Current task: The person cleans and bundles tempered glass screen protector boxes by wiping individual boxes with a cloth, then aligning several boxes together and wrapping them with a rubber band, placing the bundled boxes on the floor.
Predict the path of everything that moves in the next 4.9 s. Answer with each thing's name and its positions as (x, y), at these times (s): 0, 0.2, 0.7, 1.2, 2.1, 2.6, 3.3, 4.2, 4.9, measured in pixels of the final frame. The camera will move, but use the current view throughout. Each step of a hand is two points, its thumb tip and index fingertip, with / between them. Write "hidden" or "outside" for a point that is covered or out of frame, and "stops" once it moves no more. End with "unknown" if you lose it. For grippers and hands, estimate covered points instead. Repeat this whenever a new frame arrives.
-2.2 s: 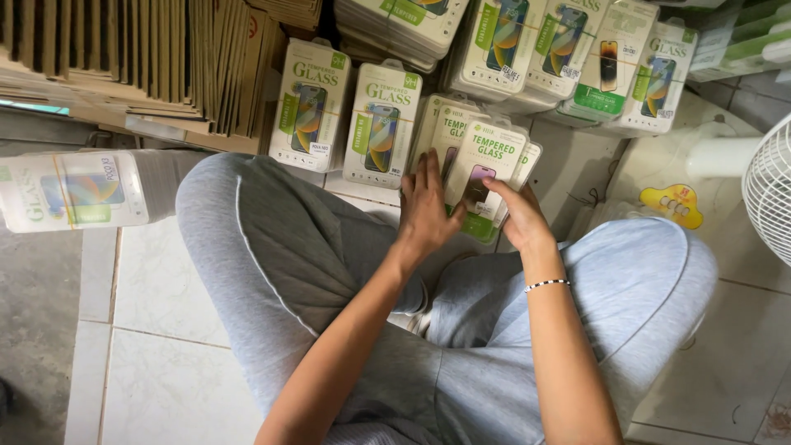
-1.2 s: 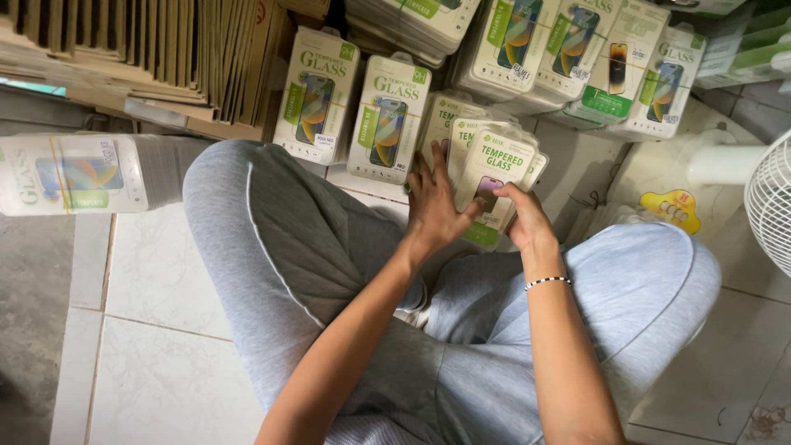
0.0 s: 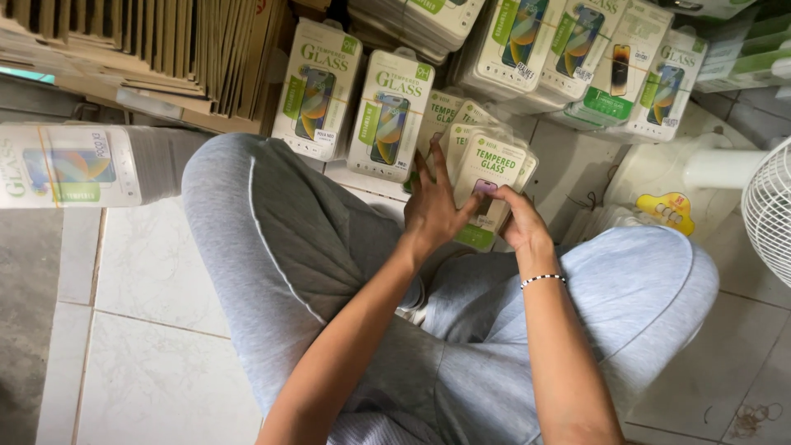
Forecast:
stack of green and white tempered glass boxes: (488, 185) (487, 185) (487, 189) (402, 105) (401, 119) (398, 127) (256, 163) (295, 204) (714, 406)
left hand: (481, 196)/(427, 139) (482, 199)/(427, 141) (484, 203)/(434, 147) (394, 147)/(332, 50) (377, 163)/(348, 70) (372, 169)/(326, 84) (258, 229)/(175, 113) (302, 276)/(207, 129) outside/(648, 306)
right hand: (495, 190)/(486, 183) (495, 190)/(487, 181) (497, 198)/(493, 186) (410, 149)/(412, 128) (397, 158)/(444, 82) (414, 165)/(427, 96) outside outside outside/(786, 335)

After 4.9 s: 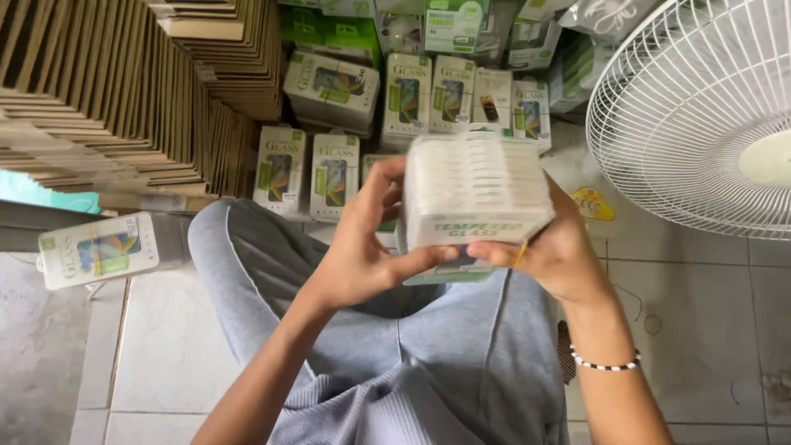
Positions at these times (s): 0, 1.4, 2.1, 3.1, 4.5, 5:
stack of green and white tempered glass boxes: (476, 204) (419, 302) (434, 281) (325, 158) (331, 162) (334, 164)
yellow rubber band: (522, 253) (420, 299) hidden hidden hidden hidden
left hand: (450, 256)/(424, 165) (385, 346)/(362, 306) (390, 266)/(347, 247) (316, 196)/(281, 141) (322, 187)/(286, 135) (326, 195)/(296, 138)
right hand: (476, 261)/(488, 160) (425, 336)/(433, 280) (441, 312)/(453, 258) (332, 183)/(348, 127) (345, 192)/(364, 140) (341, 201)/(365, 142)

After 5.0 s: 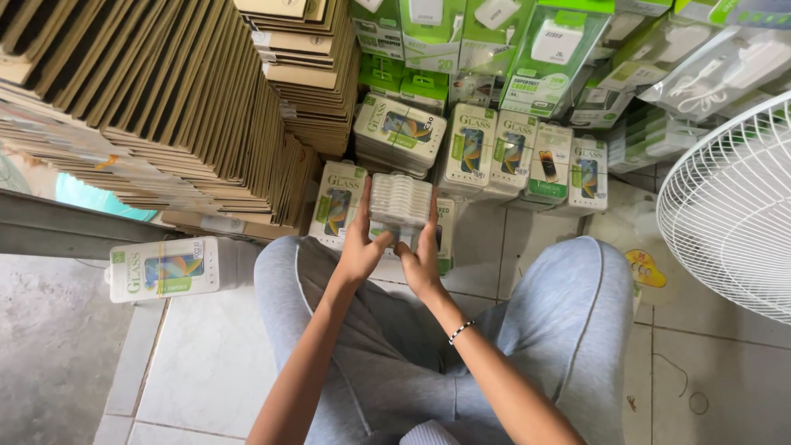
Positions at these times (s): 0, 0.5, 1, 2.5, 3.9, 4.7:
stack of green and white tempered glass boxes: (399, 208) (400, 204) (403, 204) (526, 240) (544, 243) (439, 241)
stack of green and white tempered glass boxes: (442, 232) (442, 232) (442, 232) (448, 240) (421, 241) (376, 238)
left hand: (387, 237)/(366, 178) (384, 234)/(362, 186) (381, 224)/(370, 191) (462, 271)/(451, 271) (398, 269)/(386, 256) (426, 287)/(424, 293)
right hand: (400, 245)/(434, 190) (406, 242)/(419, 201) (410, 227)/(424, 203) (521, 257)/(534, 254) (546, 256)/(536, 250) (454, 248)/(450, 242)

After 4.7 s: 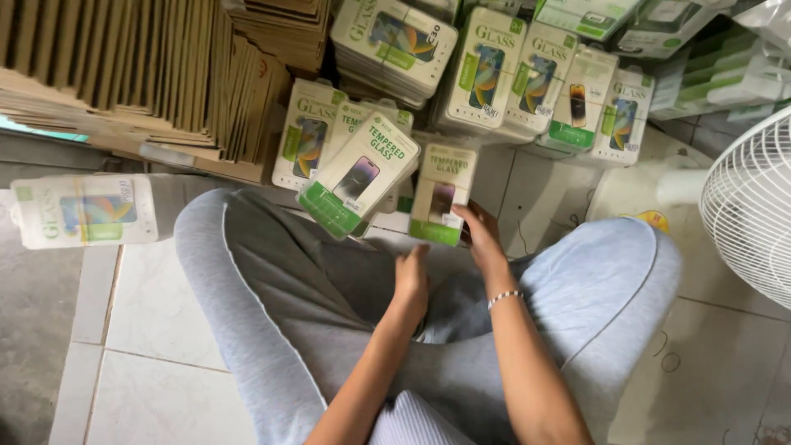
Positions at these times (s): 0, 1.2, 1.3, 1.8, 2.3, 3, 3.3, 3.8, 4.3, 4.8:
stack of green and white tempered glass boxes: (442, 193) (444, 184) (445, 184) (440, 184) (408, 177) stops
green rubber band: hidden hidden hidden hidden hidden outside outside outside (387, 168) (405, 193)
left hand: (421, 244)/(419, 247) (423, 228)/(418, 217) (424, 227)/(420, 217) (419, 224)/(415, 213) (434, 233)/(427, 234) (255, 211)/(255, 197) (253, 203)/(253, 188) (172, 134)/(99, 81) (384, 179)/(386, 167) (359, 161)/(315, 133)
right hand: (458, 204)/(454, 196) (450, 200)/(461, 187) (448, 202)/(445, 191) (441, 204)/(438, 197) (454, 168)/(472, 143) outside outside outside (432, 182)/(417, 190) (397, 182)/(405, 173)

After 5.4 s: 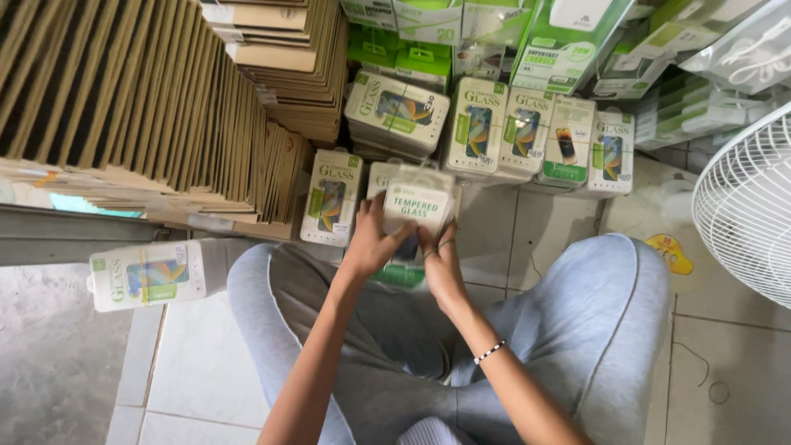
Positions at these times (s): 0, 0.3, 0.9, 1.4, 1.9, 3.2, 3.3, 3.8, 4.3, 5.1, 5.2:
stack of green and white tempered glass boxes: (413, 222) (408, 188) (412, 202) (410, 200) (444, 275) (460, 329) (459, 330) (453, 332) (466, 339) (457, 328) (449, 306)
green rubber band: (435, 251) (445, 226) (432, 243) (440, 238) (544, 330) (571, 430) (571, 431) (566, 443) (594, 419) (500, 267) (484, 255)
left hand: (412, 228)/(390, 189) (398, 215)/(372, 165) (393, 232)/(374, 170) (398, 227)/(373, 178) (414, 281)/(393, 219) (448, 338)/(396, 277) (448, 338)/(396, 278) (451, 338)/(394, 276) (451, 339)/(412, 274) (434, 311)/(432, 317) (408, 285)/(393, 279)
right hand: (423, 228)/(436, 206) (420, 209)/(451, 172) (411, 233)/(432, 197) (418, 228)/(434, 197) (476, 302)/(518, 255) (500, 354)/(549, 382) (502, 353)/(544, 385) (503, 358)/(532, 393) (481, 382)/(594, 341) (447, 314)/(441, 277) (432, 316)/(457, 246)

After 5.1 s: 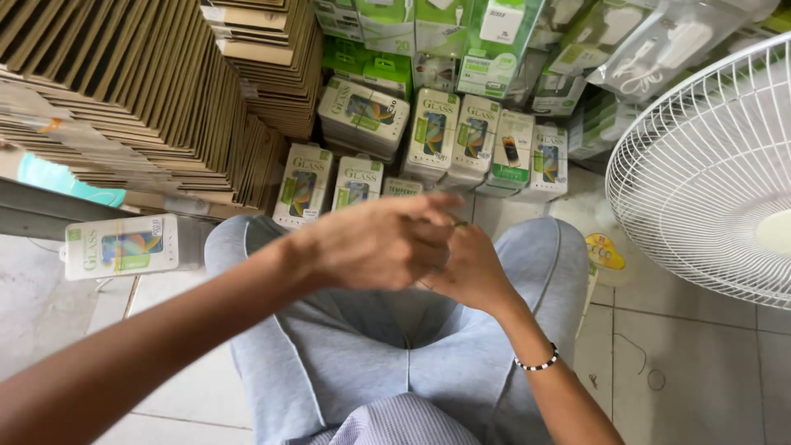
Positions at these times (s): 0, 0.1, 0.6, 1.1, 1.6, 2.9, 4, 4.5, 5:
stack of green and white tempered glass boxes: (426, 282) (418, 260) (417, 248) (429, 216) (414, 205) (359, 203) (422, 195) (416, 222) (412, 224)
green rubber band: (459, 225) (446, 219) (435, 227) (425, 234) hidden hidden hidden (416, 228) (412, 231)
left hand: (404, 257)/(403, 263) (382, 235)/(370, 229) (359, 247)/(348, 212) (408, 245)/(370, 180) (408, 230)/(372, 173) (343, 212)/(310, 178) (408, 213)/(393, 190) (407, 270)/(408, 278) (398, 263)/(400, 259)
right hand: (418, 277)/(411, 240) (405, 275)/(423, 213) (423, 270)/(444, 226) (439, 223)/(447, 191) (418, 224)/(451, 178) (362, 234)/(402, 182) (434, 226)/(435, 213) (429, 234)/(425, 225) (421, 236)/(428, 226)

